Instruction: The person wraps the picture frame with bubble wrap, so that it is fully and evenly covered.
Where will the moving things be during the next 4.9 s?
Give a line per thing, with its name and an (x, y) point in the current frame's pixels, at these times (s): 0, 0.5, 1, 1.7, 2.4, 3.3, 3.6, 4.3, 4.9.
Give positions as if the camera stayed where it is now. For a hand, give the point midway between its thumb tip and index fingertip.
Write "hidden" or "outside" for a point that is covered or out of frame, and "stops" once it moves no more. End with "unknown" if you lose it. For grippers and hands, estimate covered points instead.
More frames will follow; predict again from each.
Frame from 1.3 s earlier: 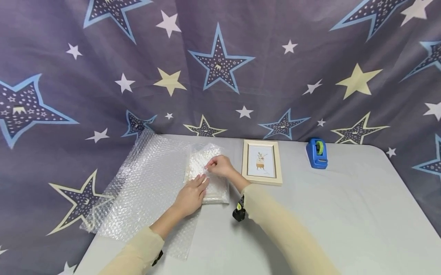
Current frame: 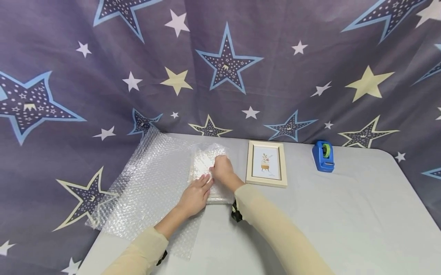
left hand: (208, 184) (208, 185) (208, 185) (207, 182) (206, 178) (206, 174) (210, 175) (209, 173) (185, 170)
right hand: (209, 168) (220, 167) (217, 170) (214, 176) (214, 176) (214, 174) (215, 174) (215, 174) (227, 171)

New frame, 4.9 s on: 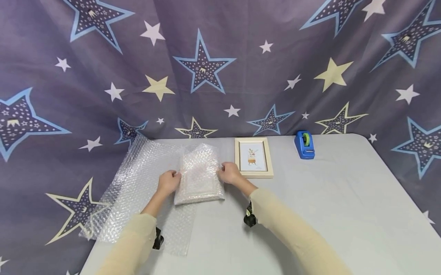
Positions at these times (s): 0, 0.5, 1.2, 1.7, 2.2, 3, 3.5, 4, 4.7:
bubble-wrapped picture frame: (200, 176) (199, 174) (223, 166) (253, 170) (280, 183) (302, 197) stops
left hand: (174, 172) (176, 171) (198, 162) (228, 166) (253, 176) (273, 193) (271, 193) (245, 183) (181, 173)
right hand: (215, 168) (216, 168) (241, 162) (273, 166) (299, 175) (321, 187) (322, 186) (307, 169) (249, 160)

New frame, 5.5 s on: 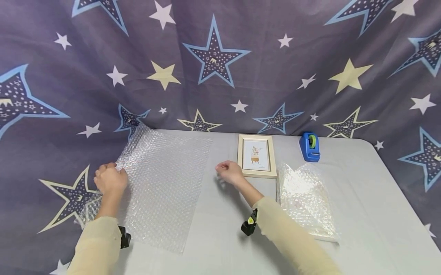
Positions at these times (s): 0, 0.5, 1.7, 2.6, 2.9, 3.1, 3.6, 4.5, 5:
bubble wrap sheet: (158, 186) (159, 185) (169, 185) (180, 157) (184, 158) (184, 160) (184, 163) (180, 166) (180, 165)
left hand: (114, 167) (105, 173) (114, 172) (136, 132) (138, 138) (137, 142) (144, 148) (187, 174) (186, 173)
right hand: (212, 167) (201, 174) (202, 183) (209, 173) (214, 170) (215, 169) (215, 166) (223, 164) (235, 162)

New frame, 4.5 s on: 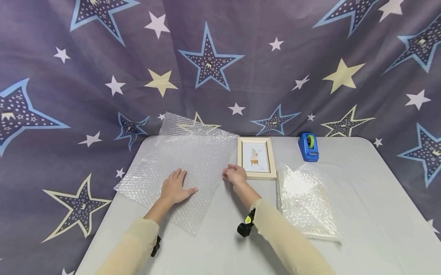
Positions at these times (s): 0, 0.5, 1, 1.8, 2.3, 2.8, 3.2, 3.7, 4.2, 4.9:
wooden frame with deer picture: (256, 157) (256, 157) (256, 157) (255, 158) (256, 157) (259, 148) (253, 142) (226, 141) (203, 147) (183, 160)
left hand: (186, 178) (186, 177) (195, 164) (235, 164) (234, 166) (238, 156) (230, 148) (204, 151) (180, 158) (162, 169)
right hand: (222, 167) (233, 164) (254, 154) (266, 153) (269, 157) (273, 149) (265, 141) (239, 139) (219, 148) (199, 164)

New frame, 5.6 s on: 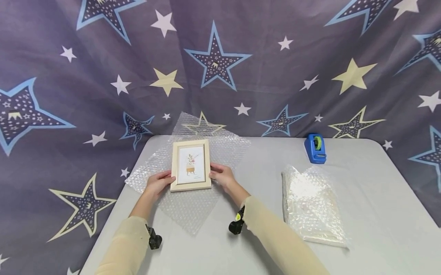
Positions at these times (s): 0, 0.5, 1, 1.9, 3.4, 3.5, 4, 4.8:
left hand: (170, 174) (176, 174) (177, 174) (177, 174) (176, 174) (176, 174) (174, 175) (172, 205)
right hand: (205, 169) (212, 170) (212, 171) (212, 171) (212, 170) (212, 170) (210, 172) (215, 198)

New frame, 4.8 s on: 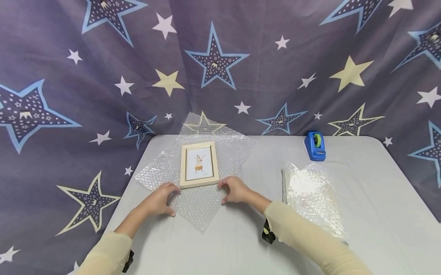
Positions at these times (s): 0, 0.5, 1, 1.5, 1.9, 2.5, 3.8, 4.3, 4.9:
wooden frame with deer picture: (199, 164) (199, 164) (199, 164) (205, 171) stops
left hand: (174, 202) (175, 198) (175, 190) (181, 188) (180, 181) (181, 181) (179, 173) (181, 141) (189, 133)
right hand: (216, 195) (217, 197) (217, 191) (222, 188) (222, 179) (222, 179) (211, 181) stops

